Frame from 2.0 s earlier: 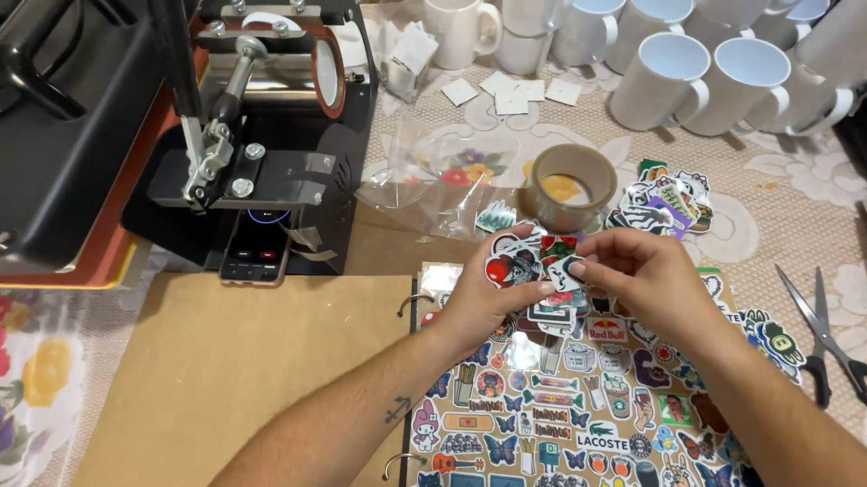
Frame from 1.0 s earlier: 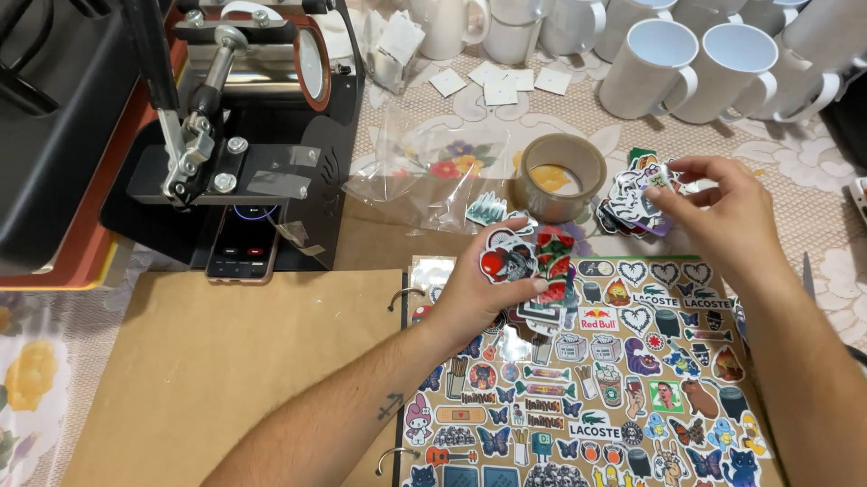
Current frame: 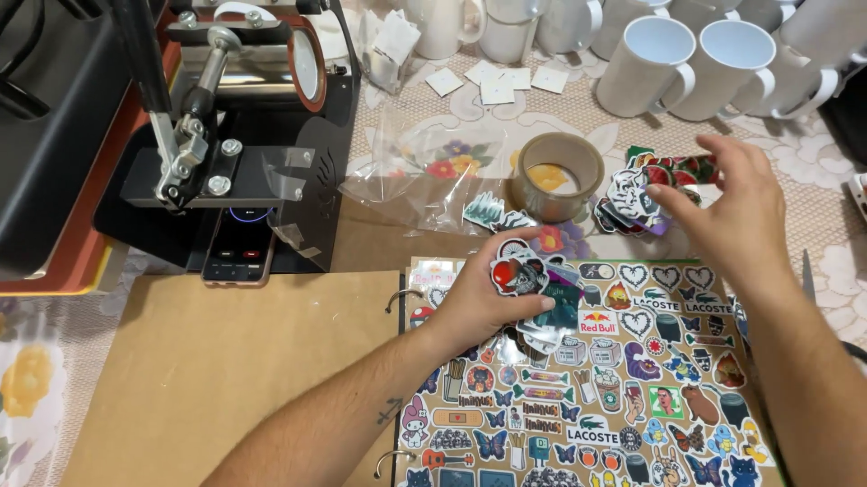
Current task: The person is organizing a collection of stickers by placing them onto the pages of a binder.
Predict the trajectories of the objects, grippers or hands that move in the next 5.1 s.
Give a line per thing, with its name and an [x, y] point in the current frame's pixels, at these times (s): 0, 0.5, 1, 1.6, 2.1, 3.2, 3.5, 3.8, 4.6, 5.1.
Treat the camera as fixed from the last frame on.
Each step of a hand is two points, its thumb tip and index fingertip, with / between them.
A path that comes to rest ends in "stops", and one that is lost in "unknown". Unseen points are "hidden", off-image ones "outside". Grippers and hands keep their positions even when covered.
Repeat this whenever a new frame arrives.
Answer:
red and green patterned sticker: [676, 170] [687, 239] hidden hidden hidden hidden hidden hidden hidden hidden
red and gray heart sticker: [519, 275] [560, 248] hidden hidden hidden [697, 225] stops
teal rectangular sticker: [559, 304] [562, 318] [556, 301] [591, 252] hidden hidden hidden hidden hidden hidden
purple rectangular sticker: [565, 280] [569, 290] [563, 275] [552, 285] [555, 283] [651, 200] [651, 200] hidden hidden hidden
orange and black sticker: hidden hidden hidden hidden hidden [552, 281] [566, 258] [632, 205] hidden hidden
gray and black rectangular sticker: hidden hidden hidden hidden hidden [570, 260] [564, 282] [569, 272] [597, 236] [679, 194]
blue-violet sticker: hidden hidden hidden hidden hidden hidden [530, 265] [527, 268] [549, 276] [547, 276]
right hand: [652, 188]/[697, 136] [551, 263]/[552, 253] [649, 181]/[704, 160] [604, 248]/[591, 233] [608, 245]/[612, 209] [569, 302]/[566, 240] [571, 268]/[565, 237] [633, 213]/[624, 193] [607, 227]/[594, 214] [578, 274]/[574, 250]

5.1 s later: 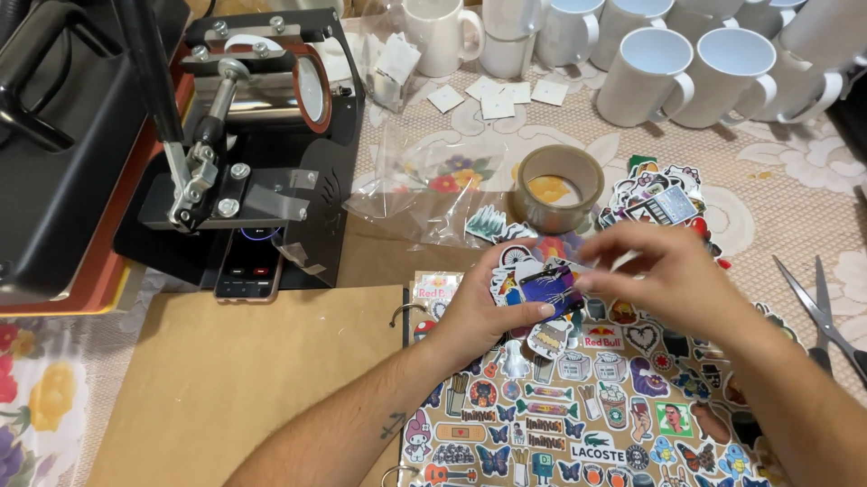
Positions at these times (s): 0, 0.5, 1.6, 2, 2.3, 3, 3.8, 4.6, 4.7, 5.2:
handful of assorted stickers: [532, 288] [532, 291] [533, 291] [532, 294] [532, 293] [534, 302] [532, 298] [518, 286] stops
blue-violet sticker: [547, 289] [546, 284] [633, 212] [632, 208] hidden hidden hidden hidden hidden hidden
orange, white and black sticker: hidden hidden [553, 280] [571, 273] [633, 211] [638, 213] hidden hidden hidden hidden
plain white sticker: hidden hidden hidden [539, 276] [546, 277] [563, 265] hidden hidden hidden hidden
dark green rectangular sticker: hidden hidden hidden hidden [561, 314] [564, 321] [561, 314] [590, 269] [626, 224] [628, 214]
bicycle sticker: hidden hidden hidden hidden hidden [525, 266] [520, 259] [510, 259] stops
left hand: [551, 309]/[533, 246] [553, 314]/[534, 247] [550, 310]/[535, 247] [553, 312]/[536, 247] [550, 314]/[533, 248] [555, 320]/[545, 250] [550, 313]/[534, 250] [543, 299]/[529, 249] [542, 297]/[530, 249] [516, 259]/[526, 246]
right hand: [580, 286]/[575, 262] [561, 291]/[561, 263] [648, 200]/[673, 172] [591, 272]/[586, 251] [652, 213]/[647, 201] [579, 276]/[581, 268] [614, 249]/[610, 214] [615, 266]/[602, 251] [654, 229]/[644, 210] [617, 261]/[612, 246]

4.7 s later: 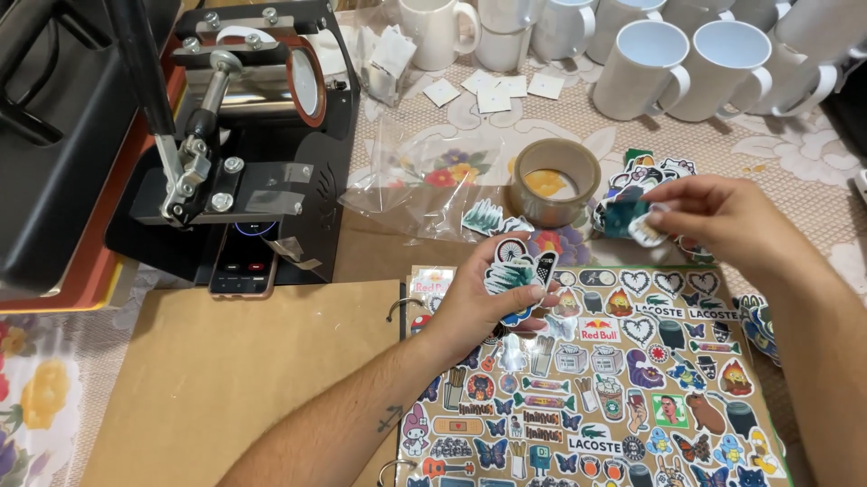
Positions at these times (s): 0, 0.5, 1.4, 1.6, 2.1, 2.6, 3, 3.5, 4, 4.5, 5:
blue monster sticker: hidden [516, 291] [535, 292] [538, 292] [561, 278] [657, 206] [762, 326] [763, 332] [763, 332] hidden hidden
green forest sticker: [508, 276] [508, 271] [508, 261] [506, 263] [507, 268] [505, 267] [507, 268] [509, 270] [515, 264] [527, 280] [540, 283]
left hand: [542, 290]/[529, 243] [516, 252]/[525, 240] [525, 280]/[515, 234] [532, 283]/[513, 230] [536, 287]/[517, 234] [534, 287]/[520, 242] [537, 291]/[520, 237] [537, 291]/[517, 239] [529, 279]/[521, 242] [538, 303]/[527, 249] [549, 311]/[532, 248]
right hand: [653, 222]/[643, 203] [616, 254]/[611, 239] [555, 296]/[550, 269] [556, 297]/[554, 271] [577, 281]/[568, 267] [663, 205]/[665, 196] [773, 314]/[778, 312] [706, 235]/[707, 238] [544, 297]/[552, 276] [753, 331]/[753, 323] [548, 295]/[558, 282]

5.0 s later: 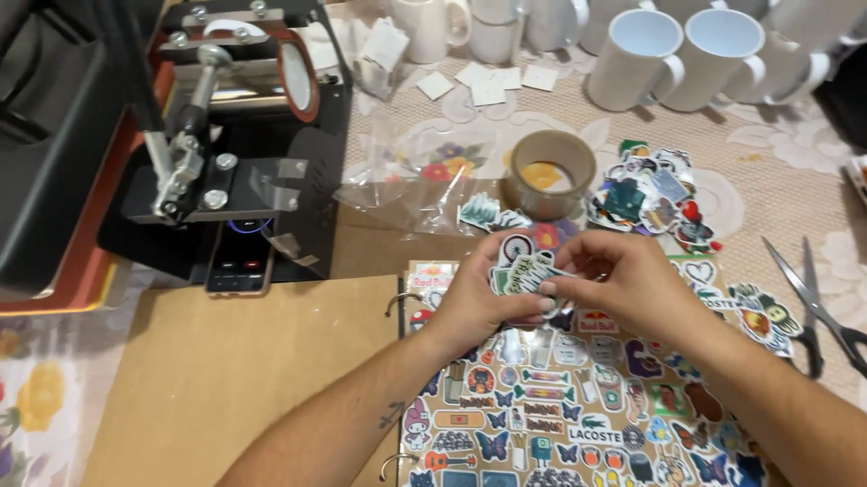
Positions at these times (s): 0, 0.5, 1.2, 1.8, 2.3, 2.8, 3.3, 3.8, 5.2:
handful of assorted stickers: [523, 269] [518, 267] [515, 265] [510, 264] [511, 261] [522, 276] [525, 272] [547, 277] hidden
green forest sticker: [538, 276] [564, 282] [563, 280] [576, 255] [637, 202] hidden hidden hidden hidden
dark cat-shaped sticker: hidden hidden hidden [525, 271] [526, 269] [555, 290] [582, 260] [603, 232] [640, 199]
bicycle sticker: [516, 249] [512, 251] [509, 254] [502, 254] [501, 251] [511, 269] [520, 273] [566, 255] [624, 218]
black sneaker sticker: hidden hidden hidden [528, 245] [525, 238] [536, 263] [545, 257] [543, 280] [558, 290]
left hand: [547, 304]/[530, 241] [539, 291]/[526, 241] [541, 285]/[526, 241] [526, 269]/[518, 234] [517, 277]/[516, 234] [543, 291]/[527, 230] [531, 278]/[521, 227] [538, 289]/[525, 233] [488, 250]/[467, 207]
right hand: [546, 288]/[557, 275] [561, 278]/[550, 258] [568, 276]/[570, 257] [582, 253]/[578, 245] [648, 206]/[647, 191] [607, 246]/[625, 208] [574, 281]/[568, 255] [587, 247]/[584, 238] [581, 291]/[590, 304]

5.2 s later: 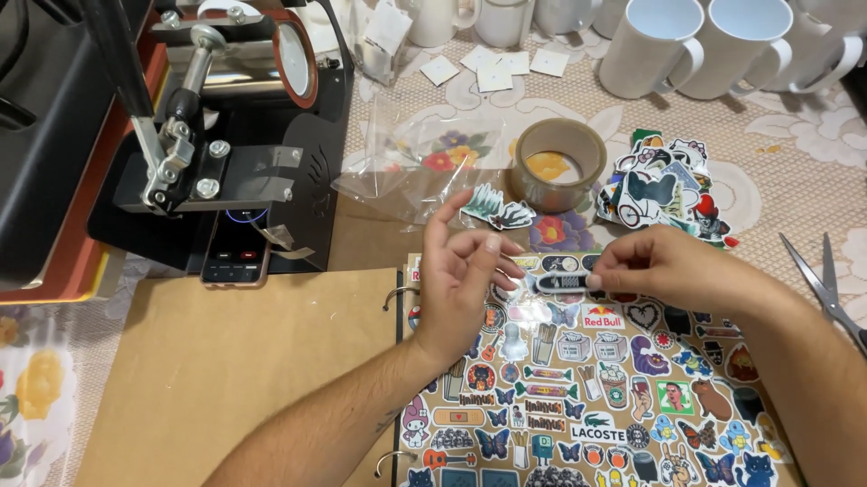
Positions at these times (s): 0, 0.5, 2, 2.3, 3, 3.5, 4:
black sneaker sticker: [565, 283] [537, 269] [808, 351] [768, 315] [775, 307] [772, 315] [803, 334]
left hand: [493, 241]/[473, 196] [417, 178]/[390, 132] [518, 299]/[517, 287] [538, 320]/[546, 316] [530, 455]/[533, 447] [496, 443]/[500, 435] [514, 455]/[515, 448]
right hand: [589, 284]/[598, 299] [564, 269]/[574, 295] [852, 373]/[846, 391] [788, 335]/[786, 359] [782, 374]/[797, 318] [801, 350]/[793, 327] [854, 358]/[833, 345]

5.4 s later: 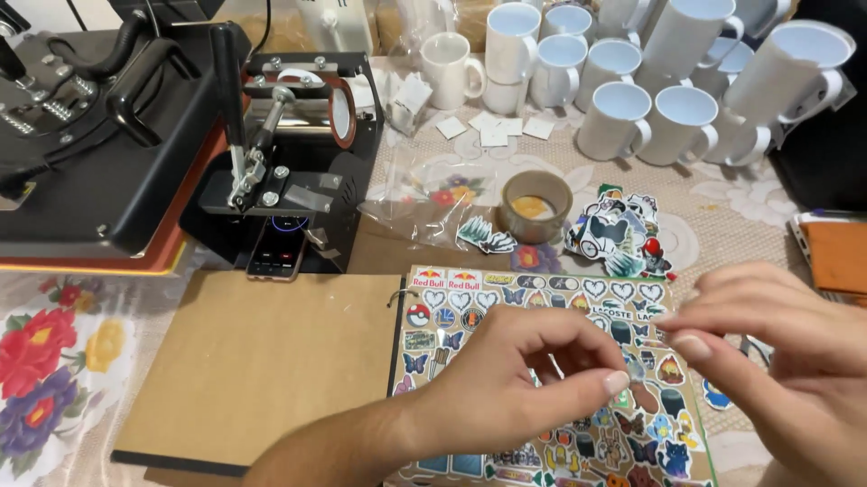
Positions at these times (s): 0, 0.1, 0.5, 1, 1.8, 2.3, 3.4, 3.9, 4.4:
black sneaker sticker: hidden hidden [647, 368] [646, 371] [588, 379] stops
left hand: [621, 379]/[621, 381] [622, 375]/[622, 374] [616, 373]/[617, 371] [619, 378]/[619, 373] [583, 325]/[590, 305] [539, 433]/[543, 399] [450, 436]/[493, 409] [460, 368]/[461, 385] [418, 288]/[422, 239]
right hand: [676, 338]/[667, 315] [674, 348]/[668, 315] [672, 367]/[666, 328] [657, 372]/[655, 336] [733, 360]/[736, 342] [728, 340]/[731, 277] [612, 315]/[611, 271] [568, 341]/[562, 284] [465, 298]/[460, 244]

